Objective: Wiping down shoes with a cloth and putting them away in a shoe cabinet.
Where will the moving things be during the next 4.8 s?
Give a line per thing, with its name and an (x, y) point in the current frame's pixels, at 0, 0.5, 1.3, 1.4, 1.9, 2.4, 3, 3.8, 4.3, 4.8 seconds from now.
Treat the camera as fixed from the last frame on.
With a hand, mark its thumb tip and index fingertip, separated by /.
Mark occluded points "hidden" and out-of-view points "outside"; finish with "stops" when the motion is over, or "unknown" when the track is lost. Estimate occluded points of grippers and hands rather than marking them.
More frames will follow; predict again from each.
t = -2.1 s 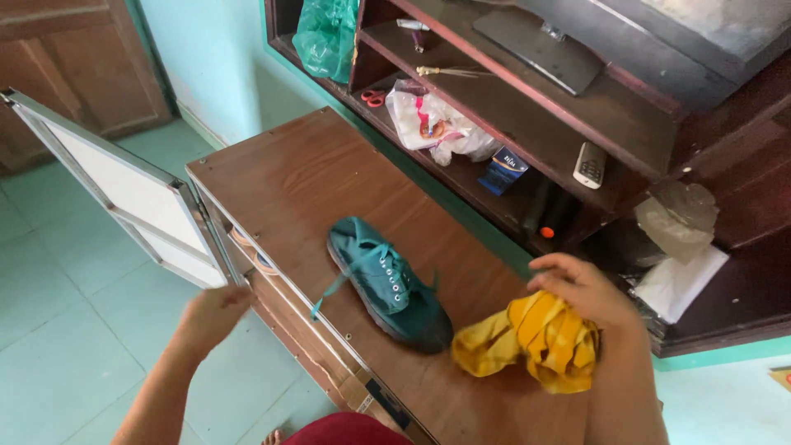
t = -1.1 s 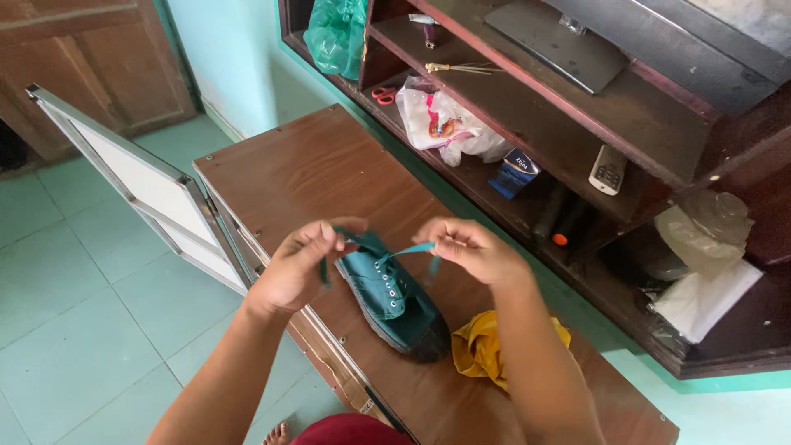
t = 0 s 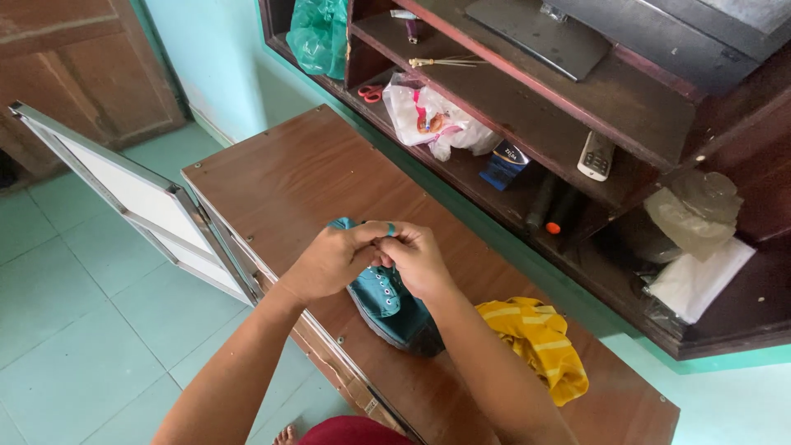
teal canvas sneaker: (389, 300) (393, 301) (390, 291) (390, 288) (387, 278) (380, 264) (390, 270) (315, 274) (226, 262) (232, 293)
yellow striped cloth: (534, 342) (534, 342) (534, 342) (534, 342) (534, 342) (454, 292) (467, 293) (476, 293) stops
left hand: (378, 253)/(393, 230) (378, 242)/(371, 232) (374, 233)/(381, 235) (367, 226)/(370, 226) (312, 270)/(300, 266) (393, 299)/(358, 271) (377, 292)/(353, 261) (282, 311)/(278, 282) (205, 315)/(187, 296) (257, 320)/(232, 276)
right hand: (379, 240)/(369, 234) (388, 229)/(383, 225) (384, 244)/(387, 233) (385, 247)/(384, 244) (483, 335)/(486, 265) (459, 298)/(470, 263) (482, 307)/(486, 274) (395, 268)/(400, 230) (288, 263)/(267, 227) (269, 257)/(256, 227)

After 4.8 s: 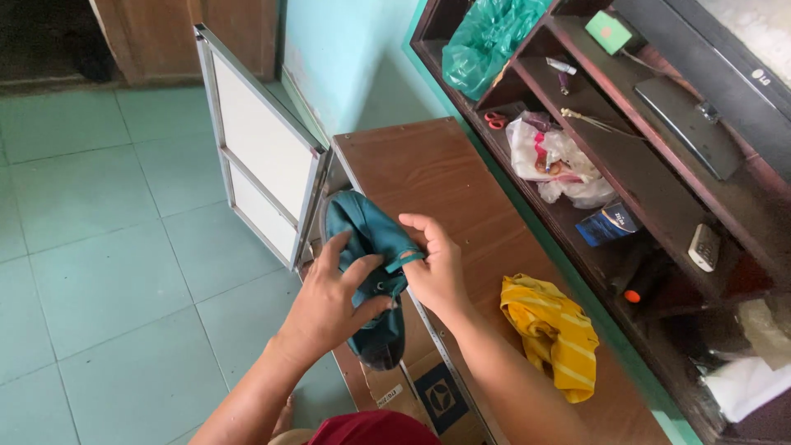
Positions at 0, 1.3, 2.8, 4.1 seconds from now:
teal canvas sneaker: (368, 272) (287, 349) (274, 323) (276, 344)
yellow striped cloth: (551, 333) (551, 333) (454, 397) (396, 264)
left hand: (388, 304)/(376, 257) (296, 368)/(294, 359) (258, 339)/(259, 341) (253, 361)/(254, 361)
right hand: (403, 249)/(401, 219) (315, 410)/(339, 349) (471, 401)/(489, 409) (400, 280)/(410, 276)

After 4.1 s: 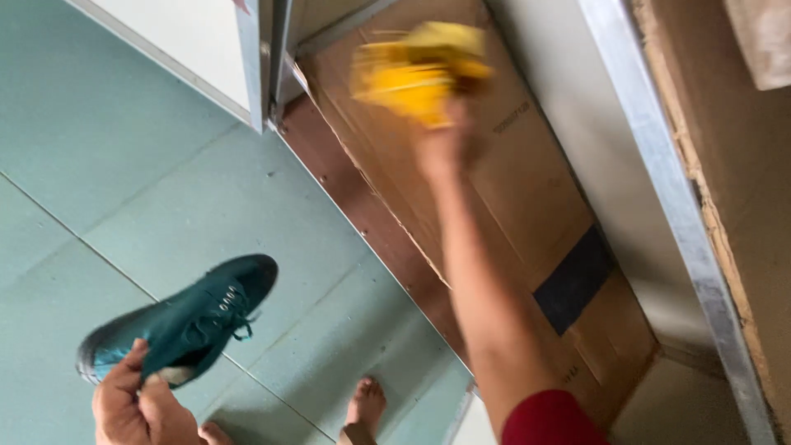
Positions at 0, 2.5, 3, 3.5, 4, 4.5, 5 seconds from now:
teal canvas sneaker: (183, 325) hidden (262, 336) (296, 346) (386, 115) (416, 2) (407, 12)
yellow striped cloth: (418, 74) (467, 362) (527, 309) (494, 341) stops
right hand: (417, 116)/(438, 103) (507, 385)/(501, 368) (512, 315)/(541, 292) (337, 385)/(338, 345) (376, 173)/(366, 165) (386, 66)/(366, 62) (336, 106)/(392, 68)

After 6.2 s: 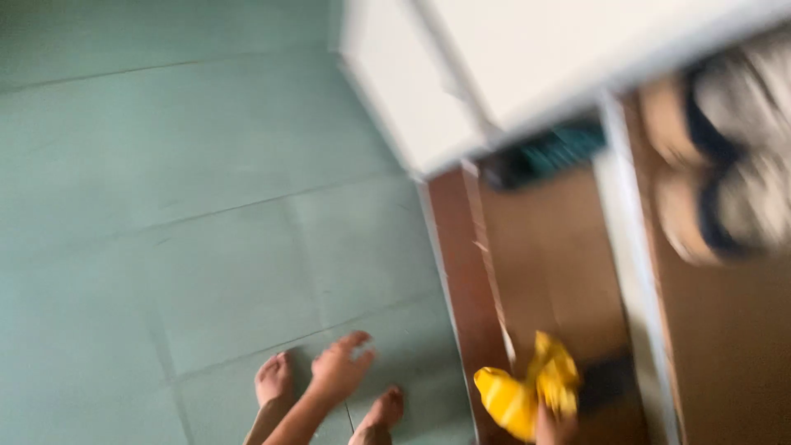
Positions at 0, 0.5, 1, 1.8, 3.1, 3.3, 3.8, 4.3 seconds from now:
yellow striped cloth: (531, 389) outside hidden hidden hidden hidden hidden hidden
left hand: (371, 351)/(364, 338) (290, 407)/(262, 367) outside outside outside outside outside outside

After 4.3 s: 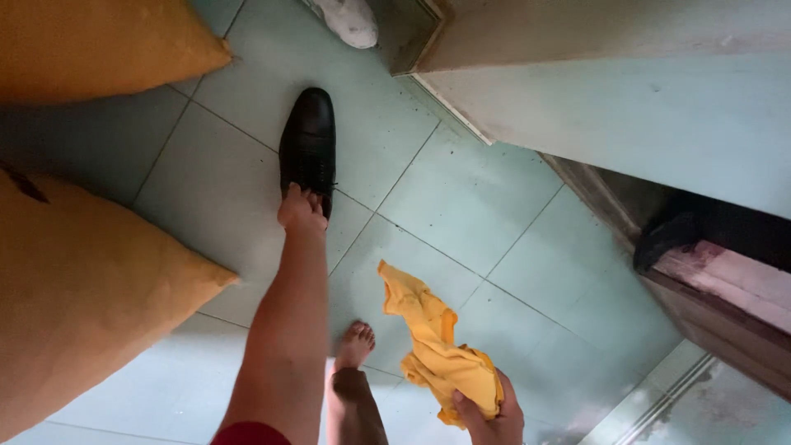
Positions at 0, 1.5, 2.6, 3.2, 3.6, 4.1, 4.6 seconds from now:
black leather lace-up shoe: (308, 151) outside hidden hidden hidden hidden hidden
left hand: (293, 185)/(299, 189) outside unknown

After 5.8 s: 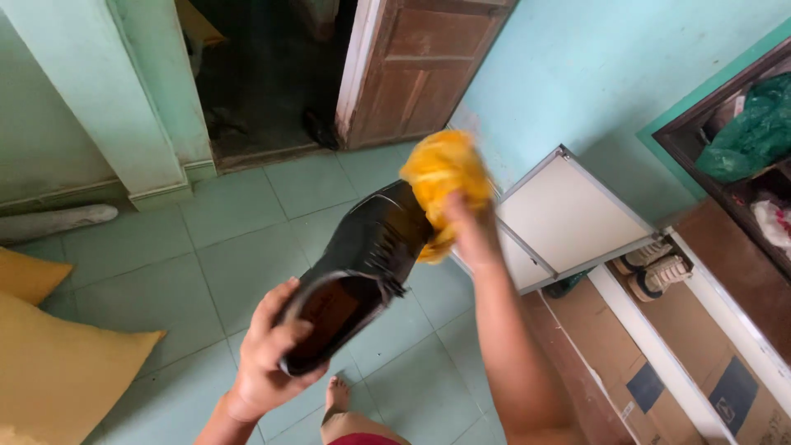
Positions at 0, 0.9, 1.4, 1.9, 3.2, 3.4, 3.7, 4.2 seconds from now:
yellow striped cloth: (445, 185) (436, 241) (440, 343) (442, 417) (477, 353) (520, 349) (436, 388) (512, 379)
black leather lace-up shoe: (365, 266) (369, 372) (364, 329) (392, 304) (393, 376) (391, 387) (365, 363) (416, 375)
left hand: (325, 356)/(301, 321) (315, 414)/(353, 334) (312, 385)/(359, 342) (365, 361)/(402, 325) (342, 387)/(383, 378) (340, 396)/(385, 376) (352, 371)/(399, 352) (376, 440)/(380, 335)
right hand: (458, 189)/(460, 163) (430, 253)/(446, 234) (441, 347)/(448, 319) outside/(443, 417) (489, 371)/(493, 347) (559, 361)/(552, 325) (421, 423)/(437, 398) (495, 405)/(540, 365)

